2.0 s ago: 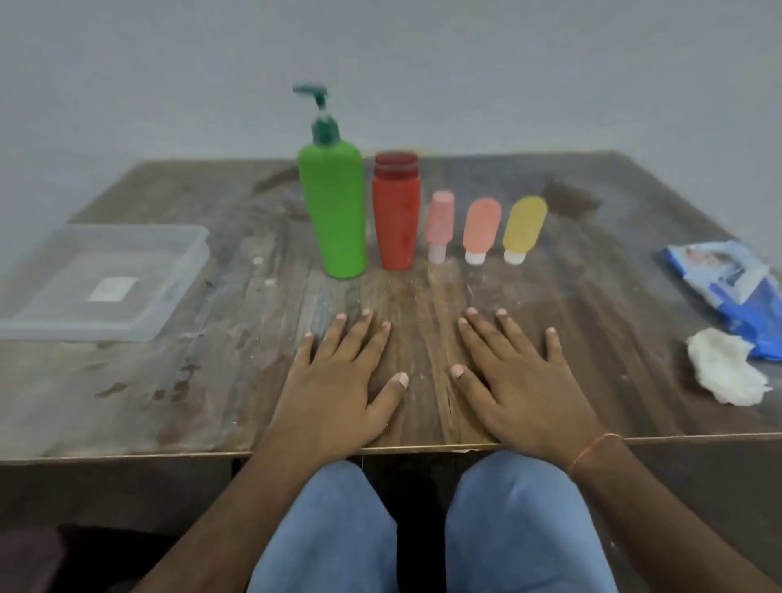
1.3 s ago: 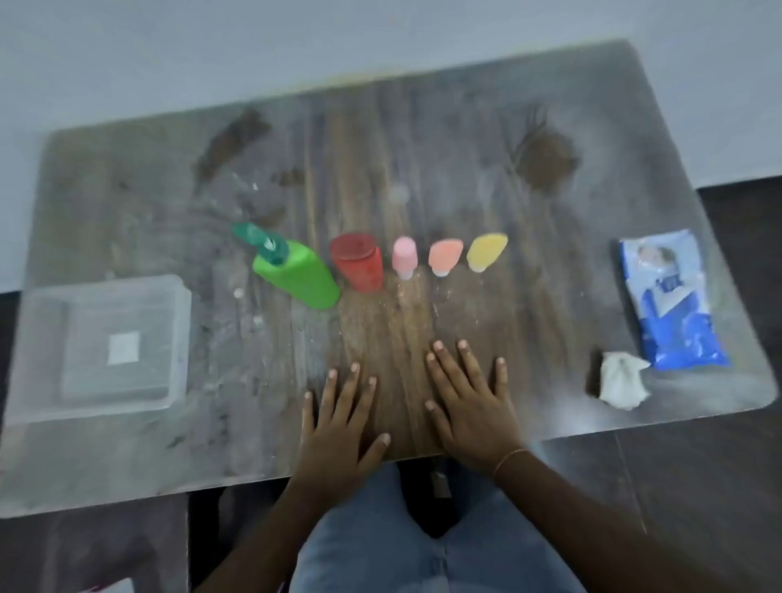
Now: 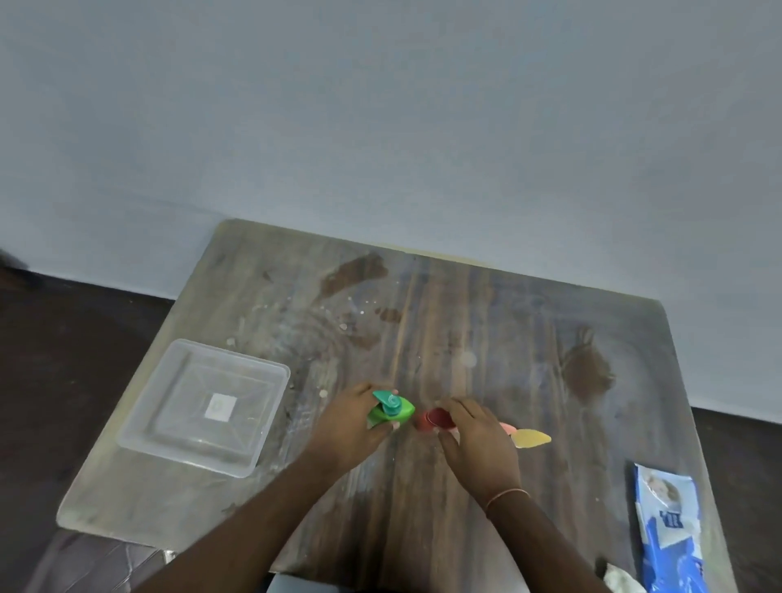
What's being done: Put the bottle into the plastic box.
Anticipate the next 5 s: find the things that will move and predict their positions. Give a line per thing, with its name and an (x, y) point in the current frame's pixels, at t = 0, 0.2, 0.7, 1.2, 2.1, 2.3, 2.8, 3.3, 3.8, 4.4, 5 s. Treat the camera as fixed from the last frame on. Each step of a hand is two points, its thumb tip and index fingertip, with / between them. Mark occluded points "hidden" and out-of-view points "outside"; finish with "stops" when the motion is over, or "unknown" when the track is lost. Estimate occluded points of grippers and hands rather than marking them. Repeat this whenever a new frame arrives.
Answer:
green pump bottle: (392, 408) (374, 410) (205, 410) (117, 415) (105, 419) stops
red bottle: (434, 419) (431, 425) (324, 424) (193, 424) (144, 442) (147, 441) (132, 441) (137, 437) (142, 433) stops
small peach travel bottle: (507, 429) (507, 429) (507, 429) (507, 429) (507, 429) (507, 429) (507, 429) (507, 429) (507, 429) (507, 429) (492, 438)
left hand: (395, 423)/(396, 392) (380, 419)/(373, 389) (198, 428)/(180, 402) (104, 423)/(78, 405) (97, 425)/(68, 410) (88, 427)/(65, 408) (64, 442)/(37, 397) (135, 434)/(124, 392) (392, 457)/(392, 409) (470, 441)/(467, 398) (465, 422)/(461, 407)
right hand: (439, 431)/(437, 408) (440, 446)/(434, 419) (341, 451)/(327, 421) (202, 437)/(175, 422) (134, 444)/(109, 439) (139, 457)/(105, 441) (138, 451)/(106, 433) (233, 459)/(200, 436) (427, 480)/(407, 447) (521, 450)/(506, 427) (517, 454)/(503, 445)

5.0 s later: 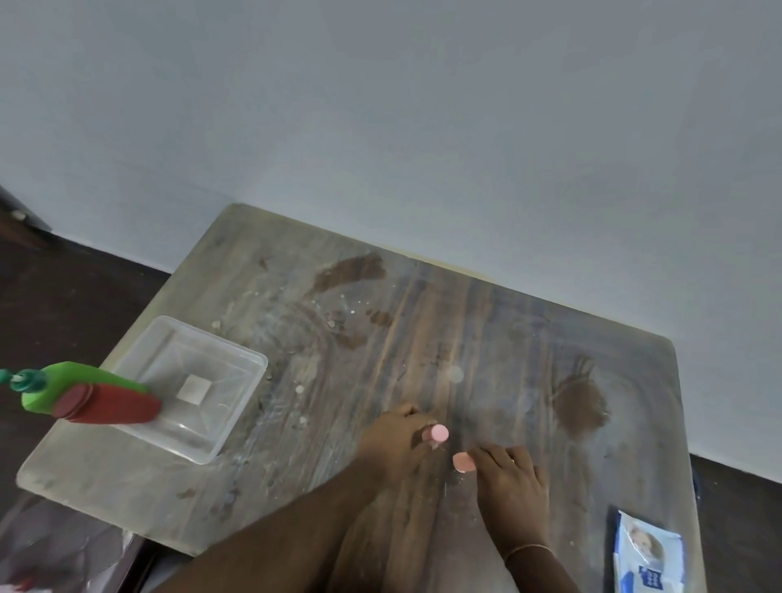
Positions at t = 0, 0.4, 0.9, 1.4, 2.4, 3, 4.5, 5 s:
small pink travel bottle: (436, 434) (336, 414) (169, 418) (142, 420) (137, 421) hidden (139, 419) (139, 419)
small peach travel bottle: (464, 462) (383, 442) (212, 422) (156, 425) (157, 431) (162, 427) (172, 424) (172, 424)
small yellow travel bottle: (506, 462) (506, 462) (506, 462) (506, 462) (506, 462) (506, 462) (497, 465) (453, 447)
left hand: (435, 441)/(434, 424) (330, 424)/(328, 407) (156, 429)/(143, 415) (123, 427)/(114, 423) (115, 425)/(107, 424) (123, 432)/(118, 415) (511, 467)/(510, 451) (458, 444)/(461, 431)
right hand: (486, 483)/(473, 471) (404, 458)/(392, 446) (230, 432)/(214, 425) (163, 428)/(150, 424) (151, 428)/(148, 427) (179, 432)/(164, 414) (529, 478)/(532, 468) (480, 459)/(480, 454)

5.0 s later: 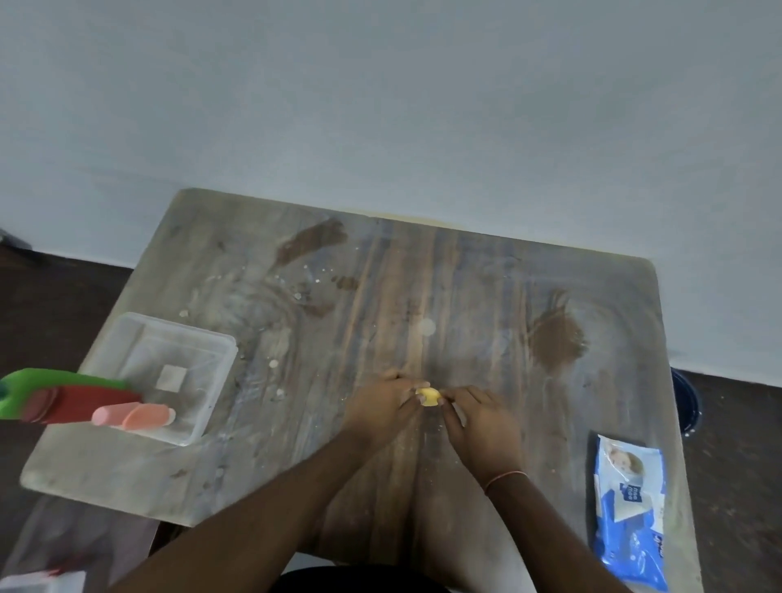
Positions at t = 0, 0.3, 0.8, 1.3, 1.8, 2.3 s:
small yellow travel bottle: (428, 396) (296, 390) (97, 403) (64, 420) (80, 419) (75, 423)
left hand: (421, 392)/(425, 380) (317, 389)/(323, 374) (157, 406)/(163, 394) (132, 437)/(134, 424) (136, 432)/(143, 423) (134, 432)/(139, 408)
right hand: (446, 404)/(446, 399) (343, 391)/(343, 387) (184, 403)/(191, 399) (147, 422)/(160, 423) (151, 427)/(171, 426) (156, 425)/(169, 418)

